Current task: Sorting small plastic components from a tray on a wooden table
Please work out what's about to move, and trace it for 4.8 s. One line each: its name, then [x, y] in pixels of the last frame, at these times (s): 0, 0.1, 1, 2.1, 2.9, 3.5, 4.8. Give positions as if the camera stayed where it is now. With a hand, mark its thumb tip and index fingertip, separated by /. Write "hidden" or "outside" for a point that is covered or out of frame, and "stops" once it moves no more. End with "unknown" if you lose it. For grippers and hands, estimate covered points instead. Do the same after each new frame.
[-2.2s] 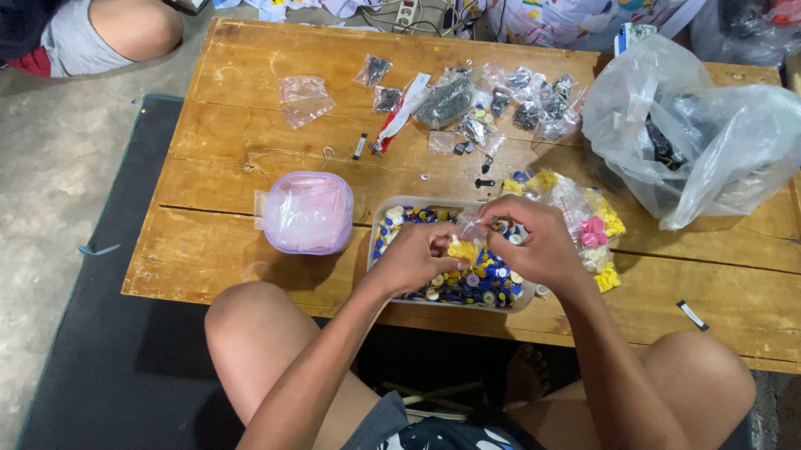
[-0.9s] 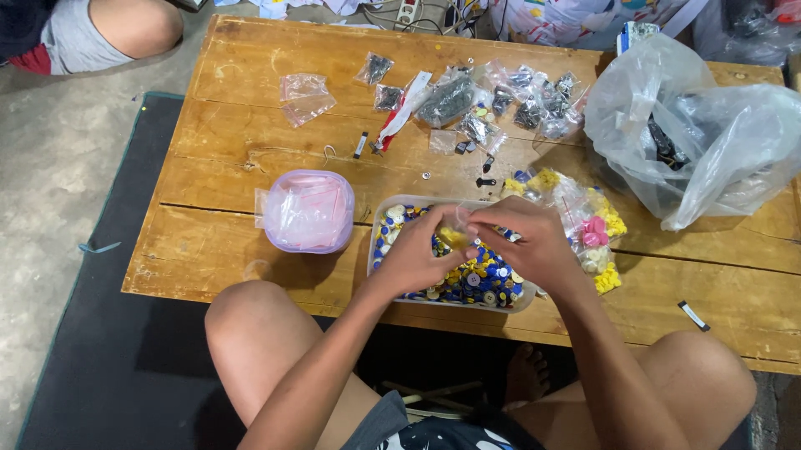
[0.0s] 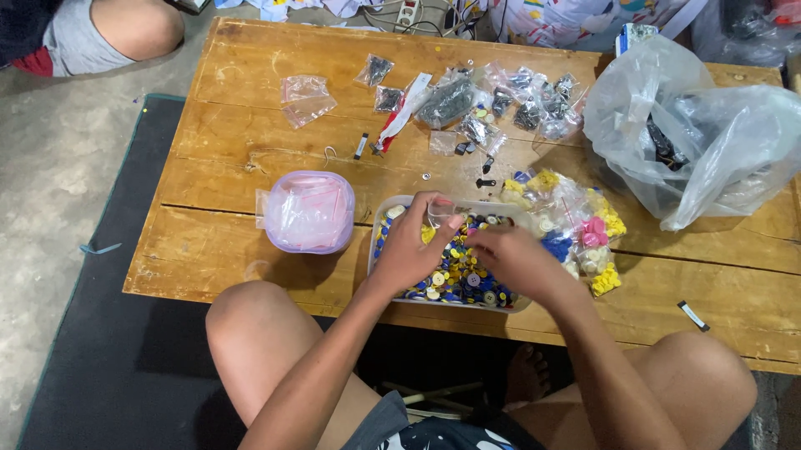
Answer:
small clear zip bag of yellow snaps: [437, 221] [435, 220] [435, 222] [440, 229] [452, 236] [458, 237] [437, 222]
left hand: [457, 217]/[448, 200] [455, 213]/[446, 200] [459, 219]/[449, 206] [466, 228]/[455, 212] [461, 249]/[456, 221] [463, 252]/[461, 229] [460, 224]/[445, 210]
right hand: [475, 252]/[462, 248] [472, 264]/[465, 256] [480, 234]/[463, 226] [459, 252]/[459, 247] [479, 229]/[471, 221] [472, 228]/[460, 226] [475, 266]/[472, 259]

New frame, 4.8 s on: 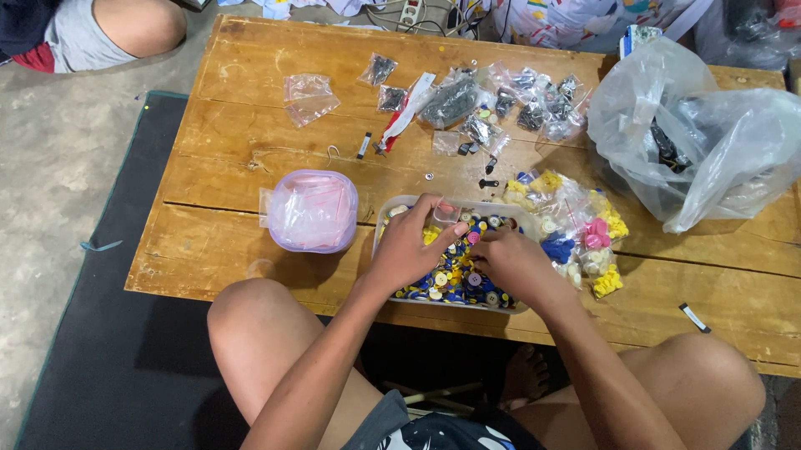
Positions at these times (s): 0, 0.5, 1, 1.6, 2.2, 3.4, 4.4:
small clear zip bag of yellow snaps: [441, 222] [441, 223] [441, 221] [454, 233] [451, 233] [443, 224] [443, 226]
left hand: [464, 224]/[449, 210] [465, 225]/[450, 210] [464, 226]/[450, 211] [469, 250]/[458, 228] [466, 237]/[464, 228] [461, 228]/[453, 218] [462, 231]/[453, 220]
right hand: [477, 266]/[474, 259] [477, 258]/[470, 247] [475, 261]/[468, 255] [490, 229]/[477, 216] [491, 218]/[477, 207] [488, 235]/[475, 232] [486, 245]/[482, 241]

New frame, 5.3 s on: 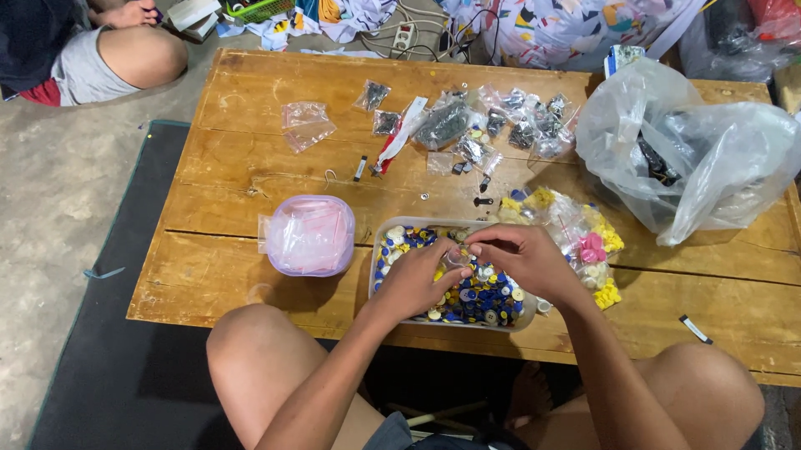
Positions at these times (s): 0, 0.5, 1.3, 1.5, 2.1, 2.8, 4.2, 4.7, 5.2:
small clear zip bag of yellow snaps: [451, 260] [445, 251] [441, 251] [442, 251] [439, 249] [438, 247] [438, 249] [439, 249] [447, 256]
left hand: [465, 272]/[455, 257] [460, 262]/[449, 250] [460, 258]/[449, 247] [460, 257]/[449, 247] [457, 256]/[447, 245] [457, 254]/[446, 245] [456, 254]/[444, 246] [457, 257]/[446, 245] [458, 266]/[447, 255]
right hand: [476, 248]/[468, 239] [474, 262]/[463, 248] [483, 249]/[464, 236] [487, 247]/[469, 236] [484, 317]/[465, 266] [466, 264]/[460, 249] [495, 255]/[472, 245] [483, 251]/[470, 252] [477, 242]/[471, 242]

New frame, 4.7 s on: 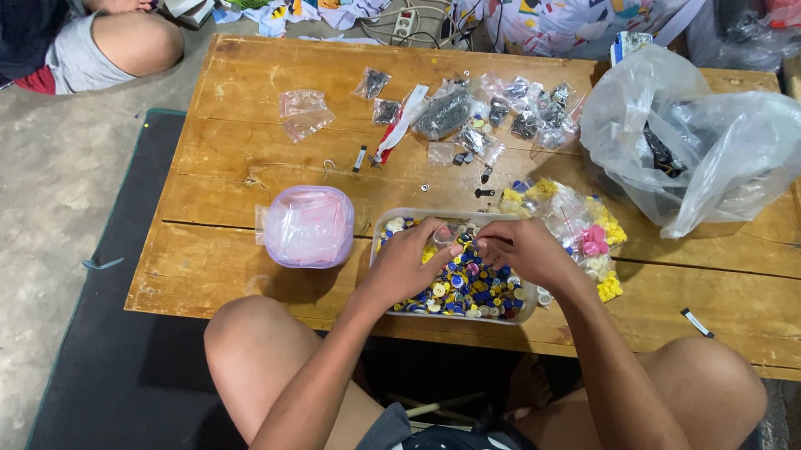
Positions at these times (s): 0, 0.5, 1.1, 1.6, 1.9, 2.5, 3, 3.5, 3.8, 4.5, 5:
small clear zip bag of yellow snaps: [439, 241] [447, 248] [459, 255] [460, 253] [450, 249] [445, 244] stops
left hand: [458, 249]/[446, 237] [458, 258]/[448, 247] [472, 271]/[462, 256] [474, 265]/[464, 255] [471, 257]/[462, 245] [465, 251]/[455, 240] stops
right hand: [484, 244]/[471, 244] [478, 234]/[471, 234] [462, 243]/[457, 242] [465, 237]/[455, 239] [491, 215]/[483, 239] [501, 243]/[488, 244] [489, 253]/[478, 243] [484, 253]/[478, 246] [488, 248]/[478, 244] [479, 256]/[481, 251] [479, 256]/[476, 248]

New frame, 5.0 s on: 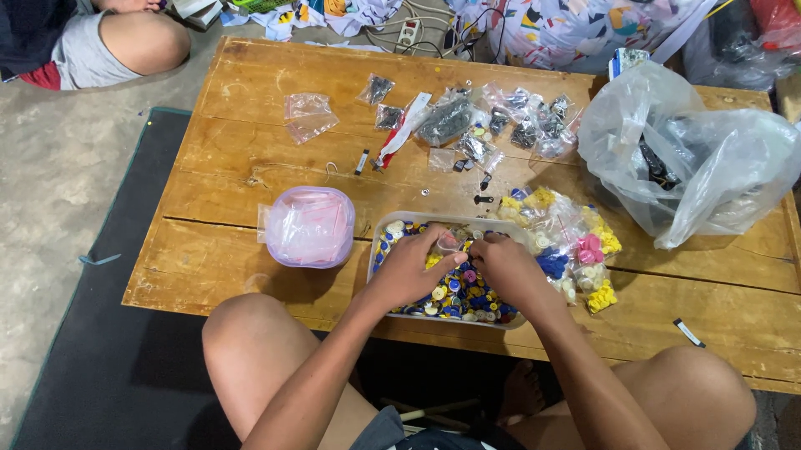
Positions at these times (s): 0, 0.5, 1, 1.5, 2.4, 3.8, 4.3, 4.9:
small clear zip bag of yellow snaps: [443, 246] [442, 247] [442, 246] [448, 252] [429, 233] stops
left hand: [461, 254]/[452, 244] [461, 252]/[453, 245] [461, 252]/[451, 244] [458, 264]/[449, 248] [444, 237]/[432, 231] [448, 240]/[438, 232] stops
right hand: [477, 261]/[473, 254] [475, 261]/[474, 258] [487, 246]/[473, 239] [499, 242]/[474, 228] [445, 277]/[433, 254] [471, 255]/[458, 236] [475, 276]/[460, 271] [463, 266]/[459, 261]

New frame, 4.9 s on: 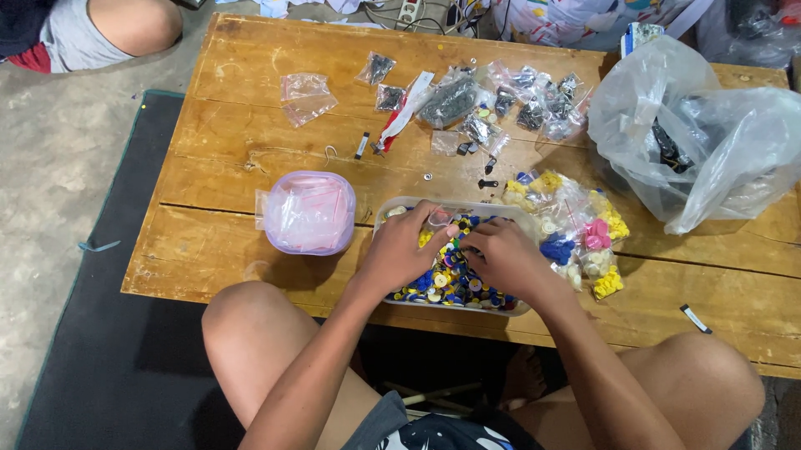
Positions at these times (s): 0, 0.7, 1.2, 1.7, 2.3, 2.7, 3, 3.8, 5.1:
small clear zip bag of yellow snaps: [434, 224] [434, 224] [433, 223] [434, 225] [438, 227] [452, 244] [452, 238] [437, 225] [439, 227]
left hand: [452, 229]/[443, 219] [448, 229]/[440, 219] [446, 230]/[439, 218] [449, 230]/[440, 220] [446, 240]/[438, 224] [458, 259]/[453, 233] [455, 252]/[453, 232] [448, 233]/[438, 219] [450, 238]/[442, 220]
right hand: [467, 254]/[462, 248] [448, 254]/[440, 239] [449, 257]/[433, 243] [459, 245]/[448, 240] [475, 230]/[460, 225] [465, 236]/[455, 230] [473, 232]/[460, 229] [476, 265]/[455, 254] [470, 243]/[463, 233]

